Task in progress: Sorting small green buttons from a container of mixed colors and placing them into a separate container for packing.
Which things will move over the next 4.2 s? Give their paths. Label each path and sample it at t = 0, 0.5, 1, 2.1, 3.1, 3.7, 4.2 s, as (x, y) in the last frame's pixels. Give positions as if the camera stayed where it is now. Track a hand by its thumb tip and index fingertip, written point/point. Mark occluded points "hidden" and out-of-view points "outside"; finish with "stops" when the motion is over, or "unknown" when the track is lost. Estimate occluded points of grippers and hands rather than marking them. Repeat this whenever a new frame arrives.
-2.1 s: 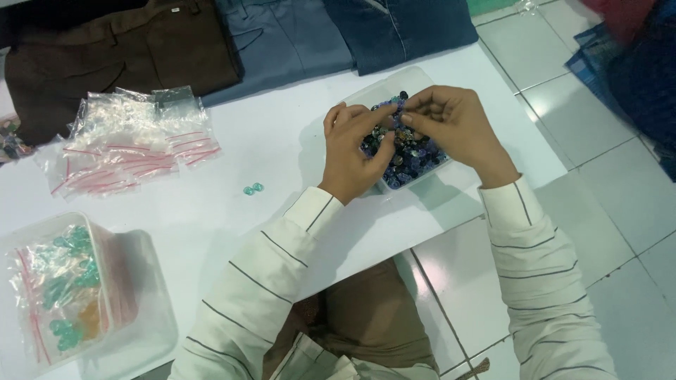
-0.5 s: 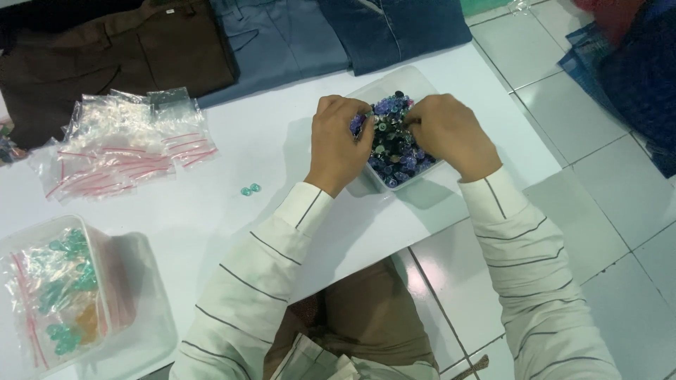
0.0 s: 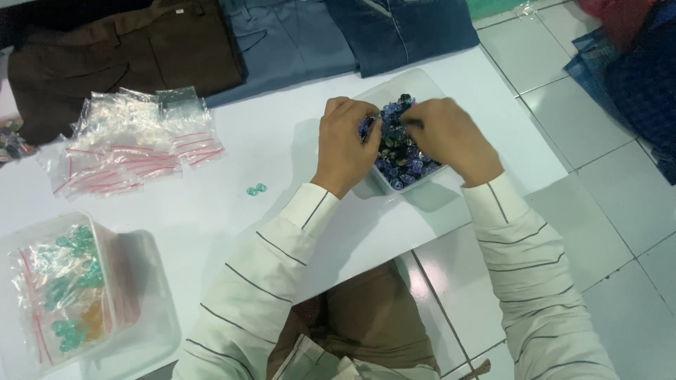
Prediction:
left hand: (378, 120)/(379, 113) (380, 122)/(384, 111) (362, 136)/(365, 124) (250, 212)/(249, 204) (280, 215)/(284, 182) (381, 181)/(389, 159) (365, 174)/(375, 155)
right hand: (411, 127)/(403, 118) (399, 119)/(394, 112) (402, 110)/(399, 101) (274, 203)/(269, 195) (295, 200)/(289, 197) (415, 139)/(409, 126) (393, 131)/(391, 124)

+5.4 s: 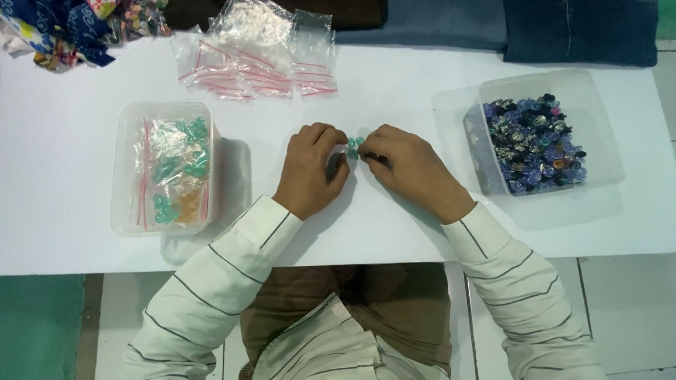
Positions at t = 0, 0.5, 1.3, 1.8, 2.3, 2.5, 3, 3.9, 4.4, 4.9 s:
left hand: (342, 161)/(346, 145) (347, 162)/(351, 141) (344, 168)/(348, 137) (341, 168)/(344, 149) (340, 170)/(340, 152) (342, 169)/(340, 156) (345, 171)/(338, 159) (347, 167)/(339, 143) (348, 165)/(340, 124) (498, 149)/(535, 145)
right hand: (369, 158)/(360, 158) (366, 163)/(364, 140) (359, 167)/(360, 149) (356, 172)/(360, 153) (360, 175)/(360, 160) (362, 178)/(362, 163) (367, 200)/(374, 178) (370, 192)/(375, 169) (374, 193)/(377, 168) (571, 160)/(554, 184)

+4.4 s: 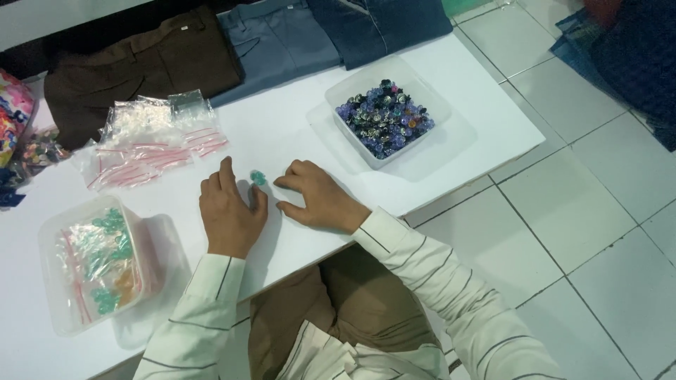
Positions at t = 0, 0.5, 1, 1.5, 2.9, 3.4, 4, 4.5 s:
left hand: (252, 191)/(228, 162) (338, 128)/(358, 114) (348, 126)/(358, 118) (344, 122)/(353, 117) (347, 118)/(353, 106) stops
right hand: (277, 202)/(274, 183) (381, 114)/(391, 135) (351, 119)/(385, 153) (400, 97)/(401, 90) (366, 108)/(363, 99) (356, 114)/(351, 104) (376, 100)/(373, 91) (384, 92)/(382, 85)

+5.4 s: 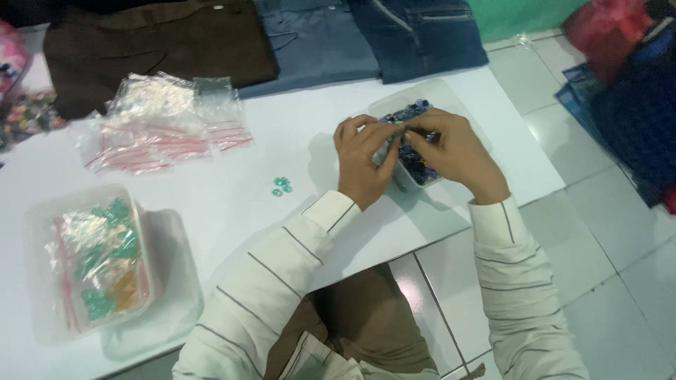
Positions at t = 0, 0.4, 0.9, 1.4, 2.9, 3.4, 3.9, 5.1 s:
small green button: (401, 129) (362, 141) (282, 201) (280, 204) hidden hidden hidden hidden
left hand: (396, 139)/(404, 128) (358, 148)/(363, 134) (276, 208)/(276, 199) (277, 211)/(259, 189) (333, 256)/(323, 234) (370, 134)/(395, 114) (372, 140)/(394, 128) (396, 137)/(401, 118)
right hand: (406, 137)/(400, 128) (365, 145)/(358, 136) (296, 203)/(290, 200) (291, 201)/(287, 194) (359, 255)/(349, 242) (395, 144)/(387, 130) (427, 153)/(422, 152) (404, 122)/(396, 131)

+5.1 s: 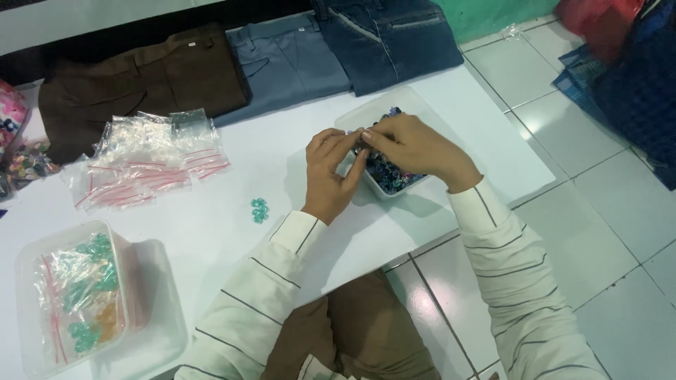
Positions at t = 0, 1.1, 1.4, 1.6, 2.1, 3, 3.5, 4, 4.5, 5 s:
small green button: (360, 139) (349, 144) (352, 148) (360, 154) (360, 156) (360, 147) (327, 175) (262, 228) hidden hidden
left hand: (363, 150)/(365, 132) (347, 147)/(350, 142) (351, 152)/(352, 145) (364, 157)/(365, 150) (363, 160)/(364, 153) (360, 149)/(361, 141) (327, 184)/(326, 176) (264, 233)/(258, 229) (268, 236)/(245, 215) (261, 226)/(253, 205)
right hand: (369, 134)/(365, 144) (390, 139)/(383, 129) (387, 144)/(380, 132) (379, 160)/(370, 143) (395, 135)/(390, 129) (388, 142)/(383, 130) (329, 182)/(323, 171) (277, 224)/(275, 214) (270, 221)/(264, 206) (271, 222)/(257, 201)

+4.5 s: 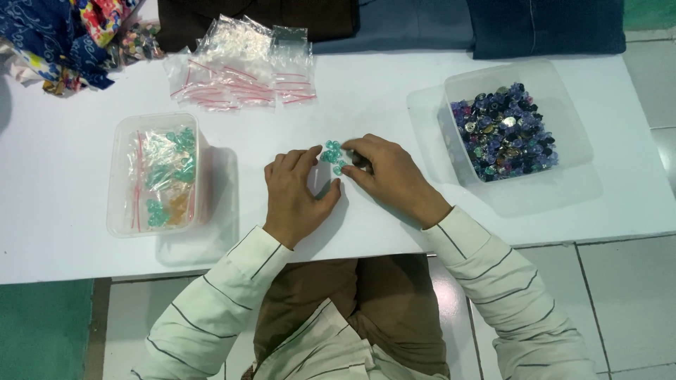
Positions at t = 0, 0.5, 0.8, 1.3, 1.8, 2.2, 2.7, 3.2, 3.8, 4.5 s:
small clear zip bag: hidden hidden hidden (279, 81) (279, 81) (280, 56) (282, 70) (291, 68) (299, 67) (312, 77)
left hand: (337, 180)/(320, 152) (331, 168)/(329, 144) (332, 169)/(332, 149) (310, 158)/(309, 142) (284, 92)/(279, 68) (283, 87)/(282, 64) (279, 74)/(272, 69) (312, 86)/(311, 84) (325, 91)/(318, 87) (318, 87)/(323, 91)
right hand: (343, 166)/(341, 149) (344, 167)/(336, 142) (340, 167)/(333, 144) (342, 160)/(340, 137) (314, 112)/(314, 99) (294, 85)/(286, 68) (306, 54)/(299, 53) (316, 91)/(310, 87) (321, 97)/(310, 75) (331, 94)/(318, 71)

